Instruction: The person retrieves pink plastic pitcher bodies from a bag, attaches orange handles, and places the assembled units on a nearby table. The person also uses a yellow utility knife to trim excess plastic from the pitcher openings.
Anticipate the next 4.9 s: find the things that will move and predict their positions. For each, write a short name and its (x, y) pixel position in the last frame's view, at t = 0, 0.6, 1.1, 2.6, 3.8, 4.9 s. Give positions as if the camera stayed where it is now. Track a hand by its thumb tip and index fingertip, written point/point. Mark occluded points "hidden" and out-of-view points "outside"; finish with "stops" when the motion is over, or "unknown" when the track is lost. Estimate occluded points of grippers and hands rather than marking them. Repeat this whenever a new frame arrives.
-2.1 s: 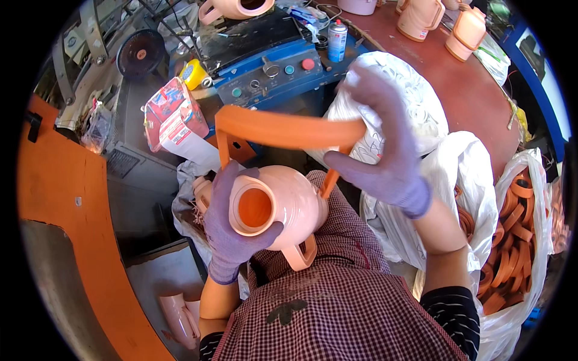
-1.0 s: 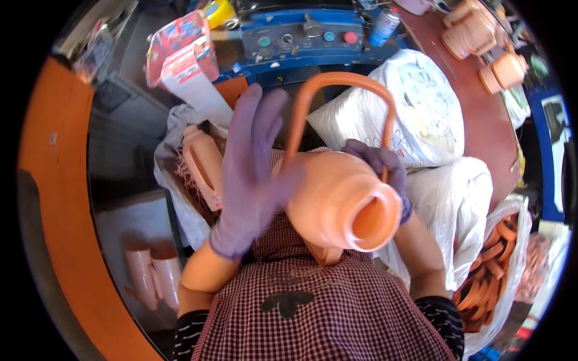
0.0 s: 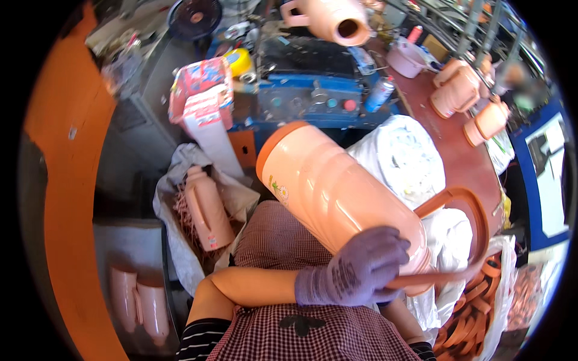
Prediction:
pink pitcher with orange base: (341, 200) (464, 207) (520, 228) (530, 173) (459, 92) (409, 65)
orange carrying handle: (477, 226) (418, 190) (467, 259) hidden hidden hidden
left hand: (396, 287)/(395, 271) (409, 241)/(418, 192) (435, 247)/(454, 217) (493, 192)/(499, 169) (313, 227)/(316, 225) (159, 284)/(150, 282)
right hand: (380, 236)/(369, 222) (409, 239)/(405, 225) (436, 245)/(437, 235) (479, 200)/(476, 202) (455, 96)/(458, 108) (417, 156)/(418, 156)

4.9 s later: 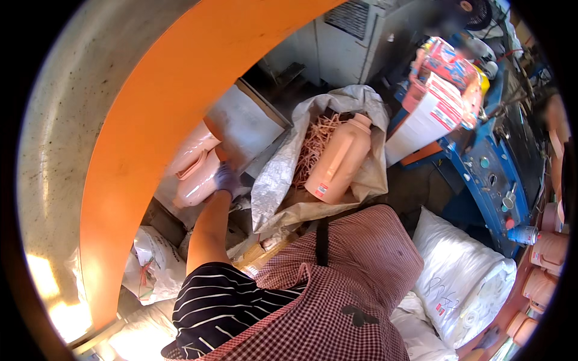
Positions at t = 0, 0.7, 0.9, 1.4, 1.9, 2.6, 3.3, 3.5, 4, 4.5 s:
pink pitcher body: (199, 179) (204, 146) (222, 138) (341, 183) (370, 198) (379, 233) (376, 221) (388, 224) (366, 215) (389, 281)
red and white label sticker: hidden hidden hidden hidden (450, 222) (412, 244) (399, 243) (401, 269) hidden hidden
left hand: (234, 170)/(226, 160) (197, 159)/(191, 146) (208, 152)/(207, 135) (296, 161)/(310, 162) (334, 178)/(342, 166) (354, 249)/(373, 233) (343, 238)/(362, 217) (306, 178)/(311, 165) (320, 101)/(382, 81) (376, 284)/(444, 224)
right hand: (491, 299)/(491, 298) (493, 254)/(494, 251) (473, 178)/(477, 170) (434, 106)/(439, 101) (454, 226)/(455, 227) (416, 248)/(417, 248) (397, 250)/(397, 241) (394, 275)/(395, 265) (391, 290)/(395, 277) (377, 297)/(389, 284)

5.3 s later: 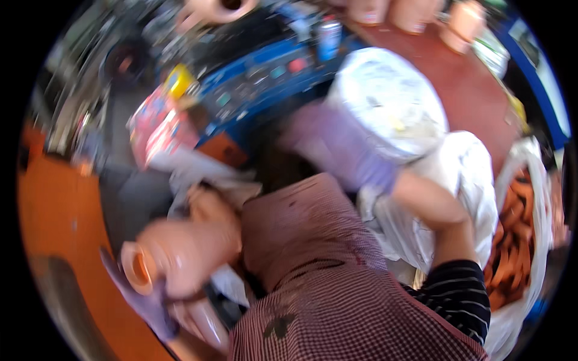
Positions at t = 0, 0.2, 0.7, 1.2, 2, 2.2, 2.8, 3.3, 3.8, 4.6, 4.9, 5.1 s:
pink pitcher body: (185, 253) (141, 235) (246, 210) (244, 206) (222, 205) (224, 208) (151, 195) outside outside outside stops
pink pitcher body: (219, 9) hidden hidden hidden outside outside (291, 52) (375, 202) (386, 206) (379, 203) (393, 202) (376, 204)
left hand: (164, 268)/(107, 241) (130, 255)/(76, 248) (292, 217)/(242, 173) (302, 219)/(268, 182) (239, 222)/(201, 186) (241, 223)/(204, 187) (165, 219)/(96, 190) (272, 30)/outside (246, 14)/outside (244, 14)/outside (352, 116)/(337, 46) (381, 216)/(390, 149)
right hand: (323, 162)/(311, 146) (400, 124)/(403, 117) (355, 148)/(349, 131) (290, 225)/(275, 219) (239, 29)/outside (242, 19)/outside (379, 149)/(388, 66) (387, 212)/(397, 163) (400, 213)/(412, 162) (389, 208)/(404, 154) (408, 204)/(421, 152) (511, 185)/(515, 172)

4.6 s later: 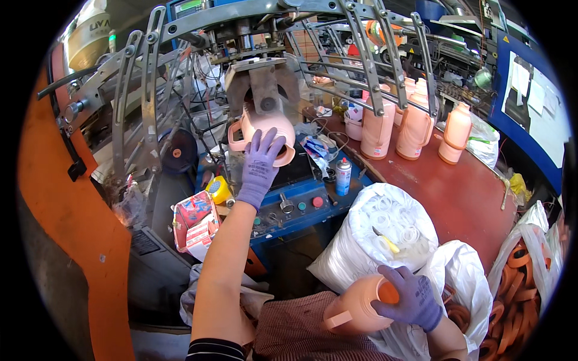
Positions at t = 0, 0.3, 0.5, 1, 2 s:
pink pitcher body: (363, 304) (372, 302) (360, 304) (336, 305) (269, 280)
left hand: (276, 158)/(282, 139) (346, 247)/(338, 198) (367, 314)/(373, 267) (345, 302)/(339, 261) (220, 314)/(237, 297)
right hand: (372, 308)/(384, 270) (388, 303)/(398, 266) (494, 263)/(497, 250) (511, 298)/(512, 298) (325, 267)/(328, 239)

